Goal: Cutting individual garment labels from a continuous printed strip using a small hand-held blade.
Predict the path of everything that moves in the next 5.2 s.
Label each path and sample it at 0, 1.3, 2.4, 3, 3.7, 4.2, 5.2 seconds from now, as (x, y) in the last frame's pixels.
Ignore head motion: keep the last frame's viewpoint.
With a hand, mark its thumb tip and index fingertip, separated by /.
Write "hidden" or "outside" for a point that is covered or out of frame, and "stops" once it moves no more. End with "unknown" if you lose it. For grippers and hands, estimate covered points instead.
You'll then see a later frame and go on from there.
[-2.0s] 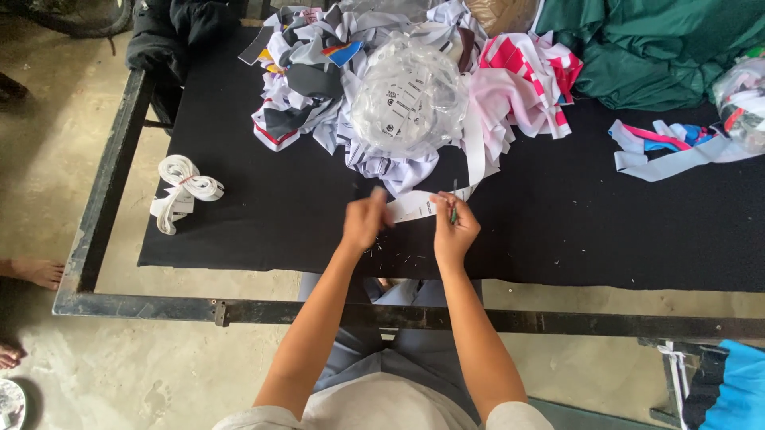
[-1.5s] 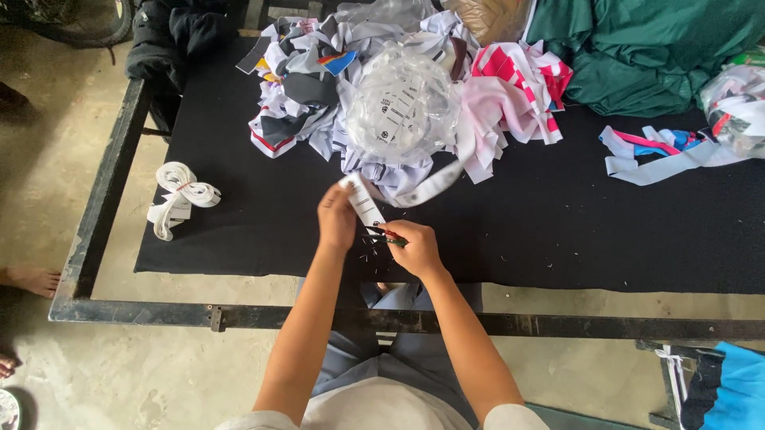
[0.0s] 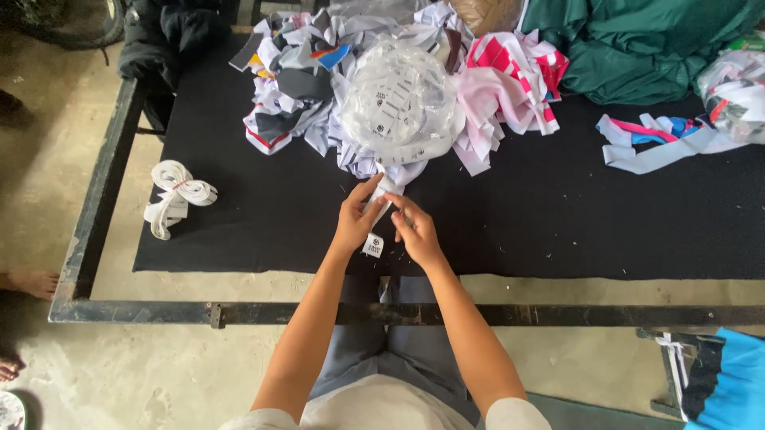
white printed label strip: (387, 189) (438, 178) (417, 192) (418, 190) (446, 202) (444, 188) (432, 200)
red and green thread snips: (406, 217) (502, 198) (474, 194) (504, 196) (423, 204) (496, 195) (403, 222)
left hand: (384, 198)/(380, 174) (373, 190)/(366, 178) (366, 189)/(352, 170) (342, 180)/(330, 169) (403, 215)/(405, 215) (380, 202)/(371, 201) (362, 187)/(358, 189)
right hand: (394, 213)/(386, 195) (482, 200)/(501, 184) (457, 190)/(452, 177) (488, 195)/(498, 174) (410, 207)/(403, 190) (478, 197)/(485, 180) (392, 216)/(388, 188)

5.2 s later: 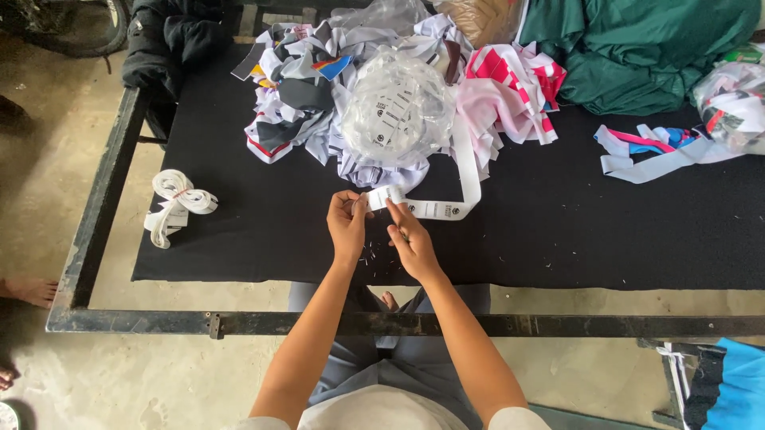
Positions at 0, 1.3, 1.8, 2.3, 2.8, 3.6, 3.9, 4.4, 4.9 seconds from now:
white printed label strip: (433, 210) (427, 190) (422, 207) (430, 197) (418, 201) (429, 185) (432, 184) (421, 191) (422, 191)
red and green thread snips: (404, 232) (475, 212) (403, 232) (422, 220) (452, 210) (447, 214) (446, 213) (420, 222) (420, 222)
left hand: (363, 197)/(358, 198) (354, 193)/(353, 187) (354, 194)/(352, 188) (389, 207)/(384, 195) (399, 219)/(397, 203) (404, 221)/(393, 189) (400, 219)/(391, 193) (378, 201)/(377, 200) (389, 208)/(386, 191)
right hand: (393, 226)/(389, 198) (465, 208)/(477, 186) (393, 230)/(389, 203) (405, 220)/(399, 197) (433, 214)/(423, 189) (448, 209)/(425, 188) (453, 208)/(423, 188) (400, 228)/(390, 213) (397, 226)/(389, 211)

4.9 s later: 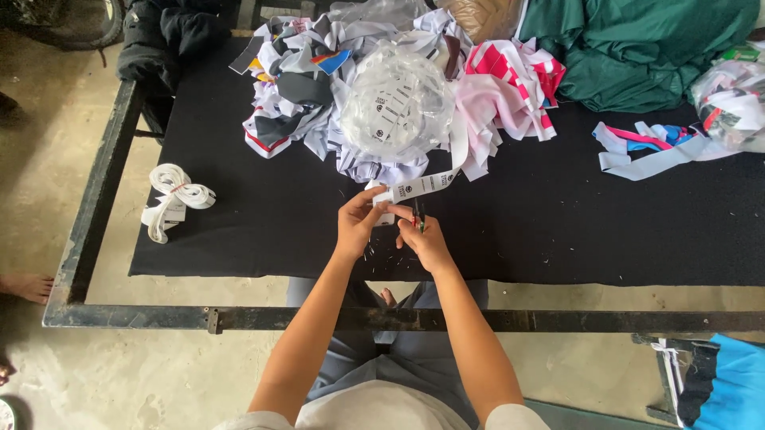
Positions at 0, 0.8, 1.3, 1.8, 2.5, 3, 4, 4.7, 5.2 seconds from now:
red and green thread snips: (420, 217) (420, 201) (421, 206) (416, 210) (411, 215) stops
left hand: (388, 203)/(386, 186) (383, 207)/(376, 181) (384, 203)/(378, 184) (395, 216)/(391, 193) (399, 221)/(399, 197) (400, 222)/(400, 196) stops
right hand: (396, 221)/(388, 206) (413, 210)/(413, 197) (435, 202)/(416, 203) (419, 203)/(418, 214) (413, 206)/(413, 219) (412, 207)/(413, 219) stops

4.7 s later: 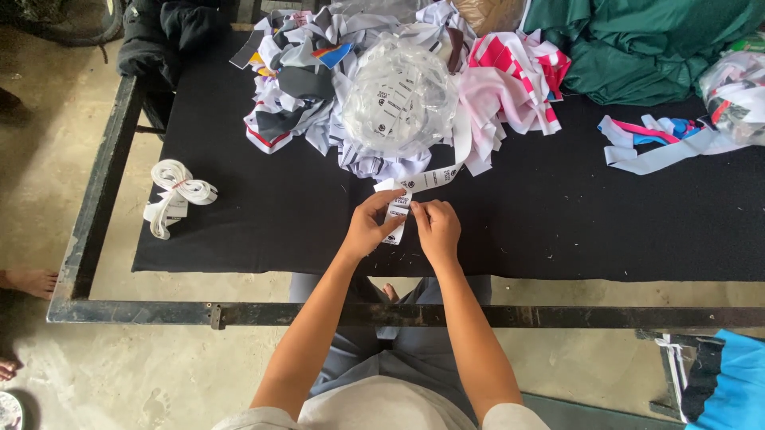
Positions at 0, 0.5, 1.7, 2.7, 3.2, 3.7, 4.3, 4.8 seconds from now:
red and green thread snips: (411, 209) (409, 209) (408, 209) (458, 208) stops
single white garment label: hidden hidden (395, 230) (386, 222) (390, 216) (387, 211) (383, 212) (389, 208)
left hand: (404, 219)/(402, 192) (407, 220)/(406, 193) (406, 222)/(405, 193) (390, 202)/(375, 178) (384, 198)/(372, 187) (376, 196)/(365, 190) (371, 192)/(361, 189) (372, 191)/(362, 189)
right hand: (411, 202)/(416, 216) (408, 203)/(415, 216) (406, 203)/(413, 217) (386, 222)/(387, 204) (395, 217)/(393, 211) (400, 215)/(397, 208) (396, 218)/(393, 208) (403, 214)/(400, 205)

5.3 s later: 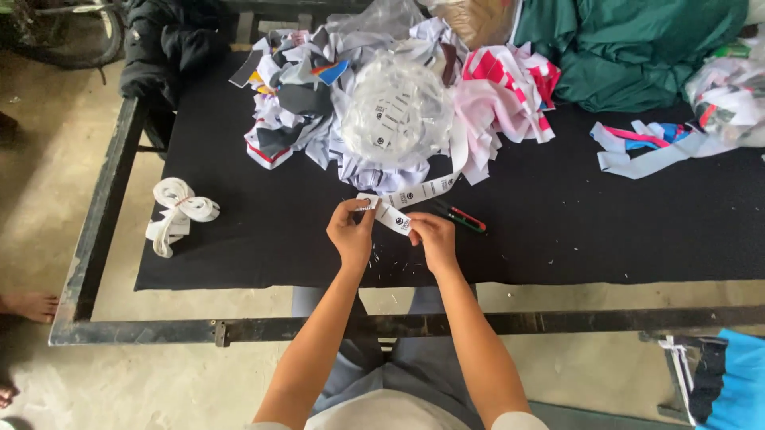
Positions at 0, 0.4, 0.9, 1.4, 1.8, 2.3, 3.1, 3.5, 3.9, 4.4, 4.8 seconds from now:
white printed label strip: (426, 190) (425, 191) (422, 190) (431, 187) (420, 192) (402, 196) (422, 191) (419, 194) (428, 191) (428, 202) (420, 198)
single white garment label: (393, 219) (394, 218) (391, 216) (420, 194) (420, 130) (392, 104) stops
left hand: (375, 204)/(367, 204) (377, 206)/(368, 204) (372, 206)/(363, 205) (371, 203)/(363, 203) (373, 202)/(364, 202) (371, 203)/(362, 201) (389, 213)/(390, 205) (386, 214)/(380, 193) (410, 236)/(384, 180) (343, 208)/(327, 174) (298, 212)/(274, 194)
right hand: (409, 223)/(404, 215) (410, 222)/(405, 217) (406, 219)/(403, 215) (444, 207)/(441, 197) (443, 140)/(439, 133) (399, 99)/(400, 99) (451, 223)/(457, 215) (418, 215)/(430, 194) (418, 227)/(403, 203) (503, 207)/(493, 186) (519, 213)/(511, 192)

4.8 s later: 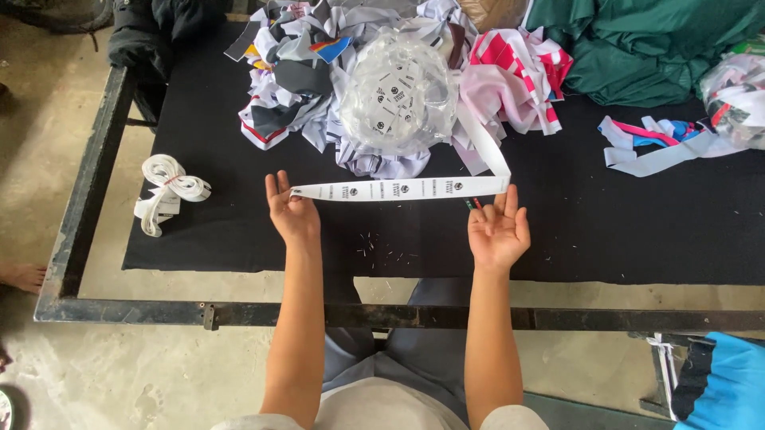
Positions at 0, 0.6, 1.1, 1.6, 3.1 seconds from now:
white printed label strip: (418, 188) (406, 189) (437, 203) (452, 195) (419, 186)
left hand: (291, 195)/(267, 176) (402, 213)/(394, 179) (412, 228)/(406, 188) (373, 193)/(373, 190) (371, 192)/(374, 203)
right hand: (520, 209)/(513, 186) (424, 221)/(411, 200) (495, 210)/(480, 180) (519, 213)/(520, 182) (445, 212)/(465, 188)

